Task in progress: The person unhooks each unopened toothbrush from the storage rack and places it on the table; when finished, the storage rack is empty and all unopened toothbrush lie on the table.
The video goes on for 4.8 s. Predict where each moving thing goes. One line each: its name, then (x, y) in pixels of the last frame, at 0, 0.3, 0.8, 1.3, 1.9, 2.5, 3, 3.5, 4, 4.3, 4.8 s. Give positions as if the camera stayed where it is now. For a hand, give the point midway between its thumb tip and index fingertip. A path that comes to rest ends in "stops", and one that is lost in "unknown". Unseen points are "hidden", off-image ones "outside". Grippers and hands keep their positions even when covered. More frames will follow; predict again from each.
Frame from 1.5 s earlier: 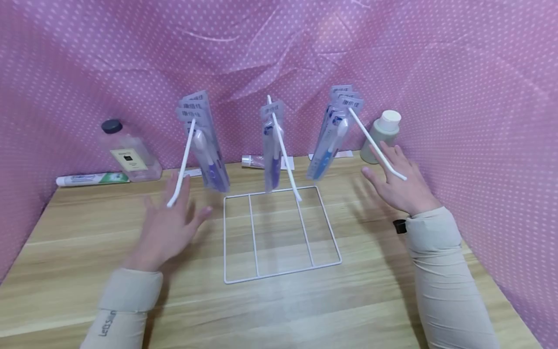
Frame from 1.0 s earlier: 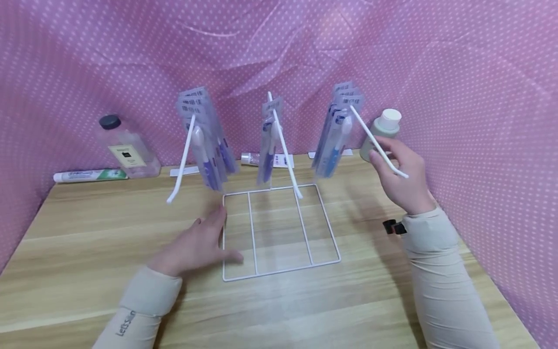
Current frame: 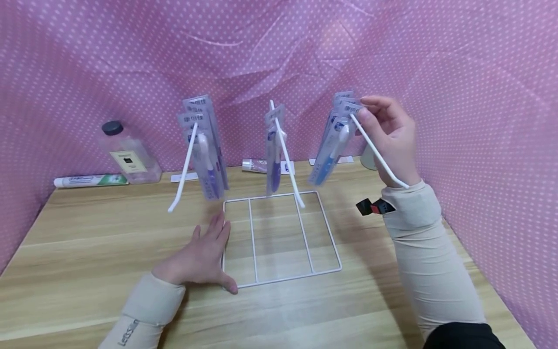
packaged blue toothbrush: (333, 147) (338, 157) (349, 175) (365, 196) (383, 216) (396, 228) (391, 203) (361, 223) (353, 225) stops
right hand: (355, 107) (354, 110) (366, 129) (380, 151) (392, 173) (414, 184) (391, 153) (346, 181) (340, 188) stops

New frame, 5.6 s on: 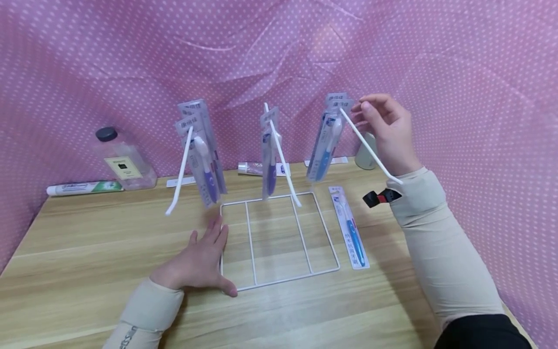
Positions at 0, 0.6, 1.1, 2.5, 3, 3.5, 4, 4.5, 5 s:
packaged blue toothbrush: (328, 143) (327, 143) (330, 155) (362, 203) (375, 217) (385, 222) (402, 218) (392, 208) (376, 215)
right hand: (355, 105) (347, 100) (344, 108) (379, 160) (388, 173) (400, 176) (415, 166) (393, 154) (365, 169)

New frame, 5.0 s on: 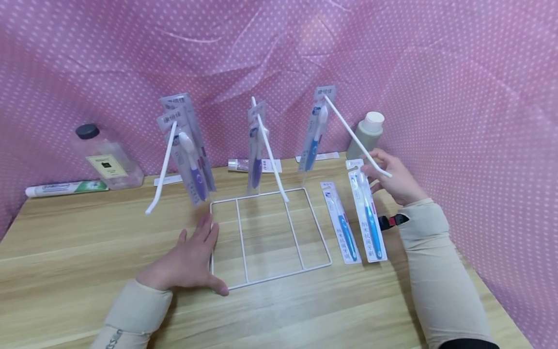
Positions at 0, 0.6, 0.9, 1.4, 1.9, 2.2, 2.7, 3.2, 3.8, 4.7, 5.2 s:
packaged blue toothbrush: (367, 209) (354, 216) (354, 217) (354, 219) (356, 219) (354, 221) stops
packaged blue toothbrush: (316, 130) (316, 130) (316, 130) (316, 130) (316, 130) (316, 130) (316, 130) (316, 130) (315, 131) (322, 148) (333, 172)
right hand: (356, 164) (342, 176) (341, 179) (340, 181) (341, 183) (341, 184) (341, 184) (336, 129) (333, 85) (330, 101) (345, 127)

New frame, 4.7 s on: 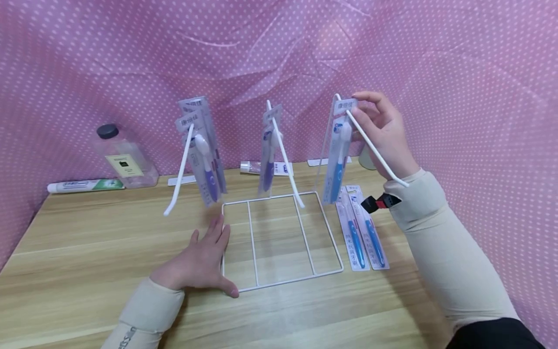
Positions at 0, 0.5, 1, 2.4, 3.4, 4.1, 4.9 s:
packaged blue toothbrush: (338, 152) (349, 177) (361, 196) (394, 228) (404, 225) (388, 219) (383, 222)
right hand: (347, 105) (362, 131) (377, 150) (413, 180) (396, 169) (373, 178) (367, 185)

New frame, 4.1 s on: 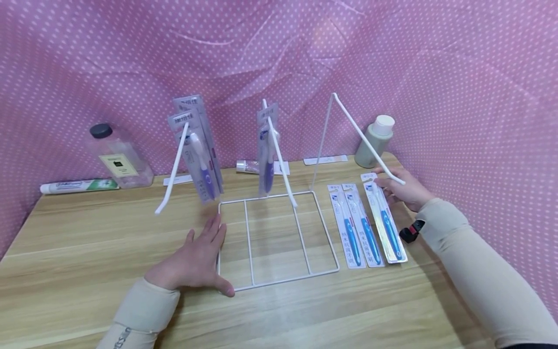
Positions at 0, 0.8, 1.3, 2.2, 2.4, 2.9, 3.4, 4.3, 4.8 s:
packaged purple toothbrush: (267, 151) (267, 151) (267, 151) (267, 151) (267, 151) (267, 151) (267, 151) (262, 157) (276, 190)
right hand: (369, 176) (363, 183) (363, 184) (362, 187) (363, 186) (341, 168) (288, 154) (266, 115) (274, 138)

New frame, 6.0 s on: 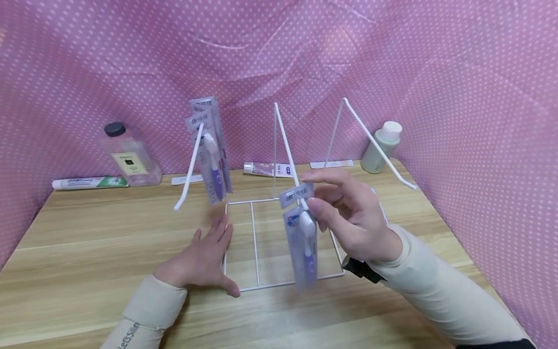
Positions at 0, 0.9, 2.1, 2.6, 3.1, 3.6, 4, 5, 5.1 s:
packaged purple toothbrush: (302, 238) (333, 272) (404, 209) (399, 217) (396, 222) stops
right hand: (301, 192) (334, 224) (393, 164) (381, 179) (380, 185) stops

